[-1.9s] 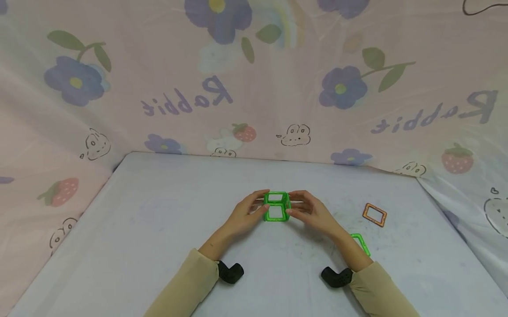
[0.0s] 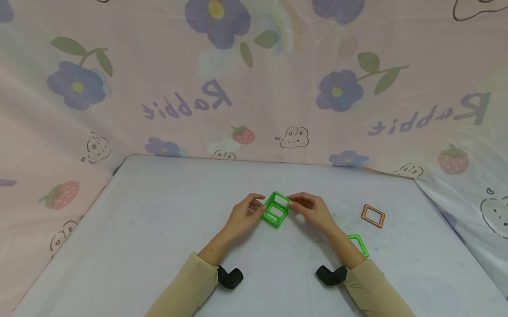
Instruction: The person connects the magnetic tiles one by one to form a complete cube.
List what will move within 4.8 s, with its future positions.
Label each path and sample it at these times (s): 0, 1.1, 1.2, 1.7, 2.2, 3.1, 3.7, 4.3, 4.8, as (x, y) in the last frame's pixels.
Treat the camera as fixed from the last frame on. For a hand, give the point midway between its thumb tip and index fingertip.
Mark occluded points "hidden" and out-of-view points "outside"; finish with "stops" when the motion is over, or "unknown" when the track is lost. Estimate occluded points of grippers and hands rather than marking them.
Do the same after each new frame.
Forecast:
right hand: (292, 203) (288, 199) (288, 199) (287, 199) (293, 202) (316, 209) (327, 213) (342, 227) (346, 243)

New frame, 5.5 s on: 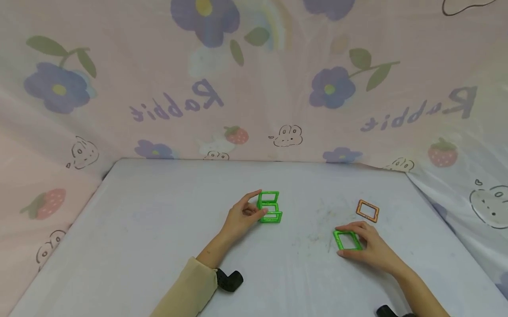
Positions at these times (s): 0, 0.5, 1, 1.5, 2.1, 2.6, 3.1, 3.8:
green square magnetic tile: (348, 241) (330, 228) (319, 218) (308, 214) (296, 210) (289, 207) (283, 207) (281, 207)
right hand: (340, 243) (327, 229) (317, 218) (309, 213) (299, 207) (291, 204) (286, 204) (283, 204)

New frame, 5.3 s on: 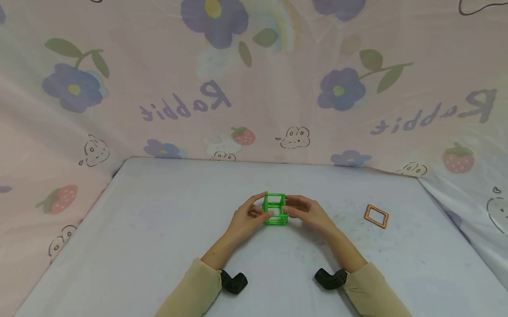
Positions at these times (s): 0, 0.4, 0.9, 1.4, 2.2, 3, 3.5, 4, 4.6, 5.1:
orange square magnetic tile: (376, 216) (376, 216) (376, 216) (376, 216) (376, 216) (376, 216) (376, 216) (375, 216) (359, 216) (346, 211)
right hand: (287, 204) (288, 205) (288, 203) (301, 201) (335, 201) (356, 206) (370, 208) (374, 212) (361, 216) (349, 210)

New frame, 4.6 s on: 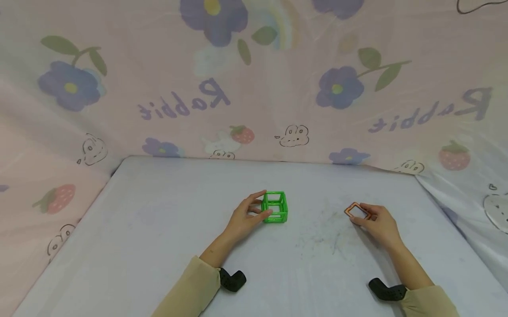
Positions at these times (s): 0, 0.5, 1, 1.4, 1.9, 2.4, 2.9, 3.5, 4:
orange square magnetic tile: (358, 213) (345, 208) (332, 205) (325, 204) (319, 202) (310, 199) (300, 198) (289, 197) (280, 197)
right hand: (360, 213) (348, 207) (334, 204) (327, 203) (321, 201) (311, 199) (300, 199) (290, 197) (282, 199)

